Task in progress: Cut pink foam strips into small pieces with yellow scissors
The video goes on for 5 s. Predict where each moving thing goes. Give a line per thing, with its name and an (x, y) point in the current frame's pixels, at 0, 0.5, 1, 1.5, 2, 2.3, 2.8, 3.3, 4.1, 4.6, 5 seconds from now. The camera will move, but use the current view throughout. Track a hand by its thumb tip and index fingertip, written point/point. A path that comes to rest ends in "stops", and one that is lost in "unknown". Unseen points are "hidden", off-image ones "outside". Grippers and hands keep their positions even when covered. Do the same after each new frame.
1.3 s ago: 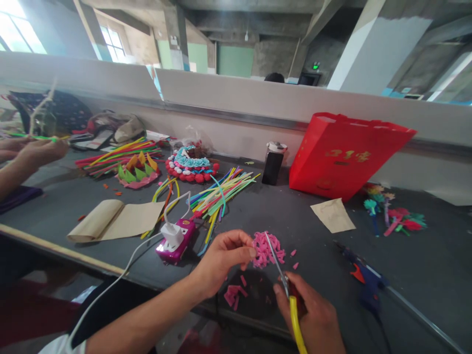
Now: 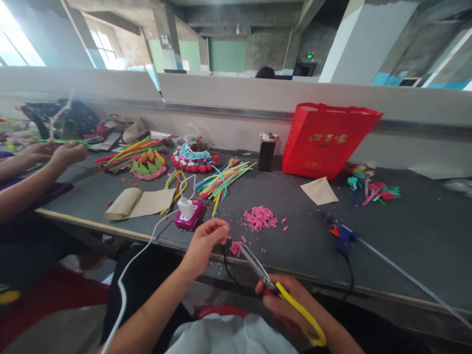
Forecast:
yellow and red handled scissors: (272, 286) (277, 288) (292, 270) (287, 278) (279, 282) (282, 282) (283, 284) (283, 282) (279, 279) (281, 281) (290, 276)
small pink foam piece: hidden hidden hidden (258, 238) (261, 243) (264, 244) (265, 249) (270, 255) (263, 248) (265, 250) (265, 253)
left hand: (231, 228)/(230, 231) (228, 235)/(228, 237) (231, 235)/(232, 236) (263, 243)/(259, 244) (266, 251)/(263, 251) (269, 251)/(264, 253) (270, 253)/(265, 253) (275, 259)/(271, 260) (266, 252)/(264, 253) (267, 257)/(265, 257) (268, 257)/(266, 256)
right hand: (263, 298)/(259, 296) (268, 303)/(261, 294) (279, 274)/(271, 267) (272, 276)/(274, 259) (269, 279)/(271, 264) (273, 278)/(273, 266) (274, 280)/(274, 266) (275, 280)/(275, 265) (269, 281)/(270, 268) (271, 282)/(269, 275) (273, 279)/(273, 275)

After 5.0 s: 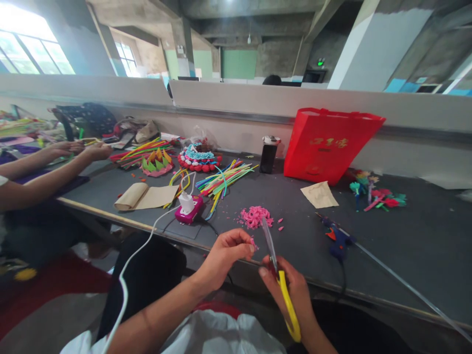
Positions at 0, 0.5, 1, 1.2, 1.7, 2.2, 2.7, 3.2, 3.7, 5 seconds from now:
yellow and red handled scissors: (278, 270) (276, 261) (273, 258) (272, 259) (276, 258) (277, 256) (272, 256) (271, 266) (263, 276) (263, 275)
small pink foam piece: (253, 245) (257, 251) (261, 255) (260, 257) (261, 250) (261, 250) (259, 251) (254, 247) (243, 239) (241, 241)
left hand: (255, 248)/(254, 248) (258, 256)/(258, 259) (260, 258)/(264, 259) (261, 261)/(262, 262) (261, 252)/(259, 255) (260, 251)/(260, 251) (261, 254)/(260, 255) (254, 247)/(252, 248) (248, 243)/(245, 245) (245, 246)/(242, 248)
right hand: (261, 271)/(262, 269) (262, 256)/(258, 259) (263, 257)/(268, 277) (262, 258)/(262, 271) (261, 255)/(259, 261) (264, 253)/(262, 259) (261, 255)/(270, 277) (255, 264)/(255, 260) (254, 277)/(256, 263) (257, 274)/(258, 272)

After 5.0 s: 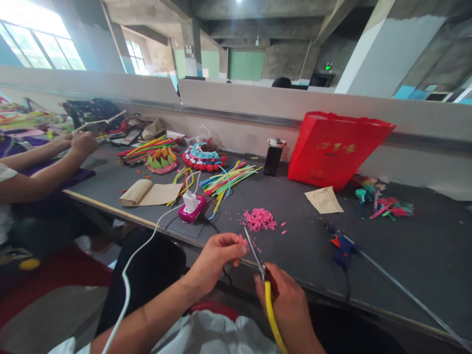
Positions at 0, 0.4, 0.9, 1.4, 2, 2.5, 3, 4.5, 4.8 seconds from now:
yellow and red handled scissors: (265, 278) (264, 278) (268, 265) (274, 234) (267, 246) (267, 250) (266, 246) (266, 250) (266, 250)
small pink foam piece: (245, 243) (247, 240) (250, 226) (248, 202) (251, 207) (252, 212) stops
left hand: (249, 248)/(246, 250) (250, 246)/(247, 248) (254, 230)/(251, 233) (252, 203)/(248, 204) (254, 208)/(253, 211) (255, 213)/(253, 216) stops
right hand: (259, 277)/(260, 275) (258, 276)/(261, 266) (261, 261)/(260, 260) (262, 231)/(264, 229) (260, 245)/(263, 234) (261, 246)/(262, 240) (261, 244)/(265, 235) (260, 247)/(260, 240) (259, 247)/(260, 241)

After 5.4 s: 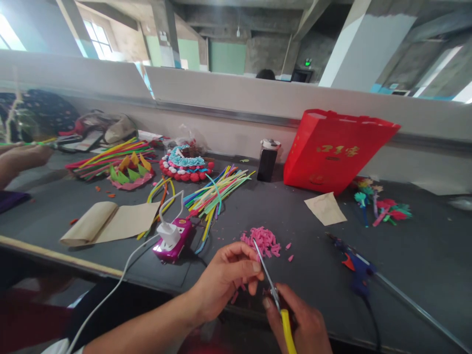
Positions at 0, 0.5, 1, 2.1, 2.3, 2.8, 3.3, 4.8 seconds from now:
yellow and red handled scissors: (280, 306) (289, 298) (279, 299) (286, 298) (287, 298) (291, 297) (292, 298) (266, 292)
small pink foam piece: (260, 264) (257, 256) (259, 257) (258, 262) (258, 264) (266, 281) (269, 288) (251, 255)
left hand: (263, 266)/(258, 264) (258, 259)/(258, 256) (260, 265)/(257, 261) (260, 266)/(258, 263) (262, 266)/(258, 263) (260, 278)/(267, 284) (266, 291)/(270, 294) (250, 257)/(249, 258)
right hand: (267, 300)/(265, 302) (271, 294)/(272, 293) (265, 299)/(271, 277) (270, 290)/(268, 285) (269, 292)/(268, 284) (271, 291)/(268, 284) (276, 292)/(271, 291) (259, 287)/(262, 273)

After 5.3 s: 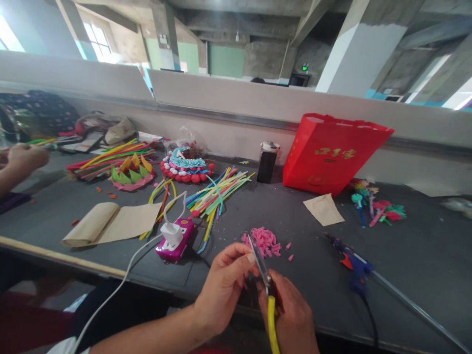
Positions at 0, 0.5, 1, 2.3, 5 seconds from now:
yellow and red handled scissors: (268, 292) (269, 292) (268, 293) (303, 344) outside
left hand: (255, 255)/(254, 258) (255, 258)/(253, 261) (254, 258)/(255, 260) (253, 258)/(248, 259) (263, 243)/(266, 239)
right hand: (265, 288)/(264, 274) (263, 288)/(264, 275) (263, 288)/(263, 275) (282, 342)/(278, 333) outside

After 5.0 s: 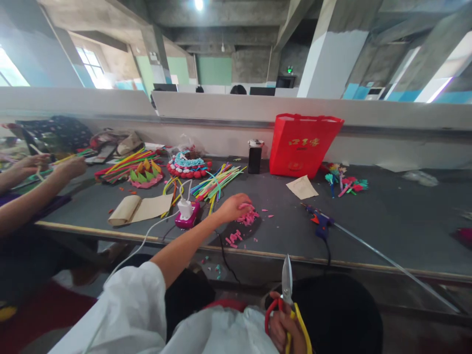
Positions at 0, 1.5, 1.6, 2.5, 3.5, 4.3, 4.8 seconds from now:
yellow and red handled scissors: (288, 305) hidden hidden (269, 295) (272, 294) (282, 272) (282, 269)
small pink foam piece: hidden (244, 228) (245, 230) (252, 246) (249, 250) (257, 267) (259, 269)
left hand: (249, 208)/(251, 206) (244, 225)/(242, 228) (246, 232)/(245, 236) (253, 252)/(250, 257) (251, 253)/(249, 256) (260, 271)/(257, 273) (260, 272)/(259, 274)

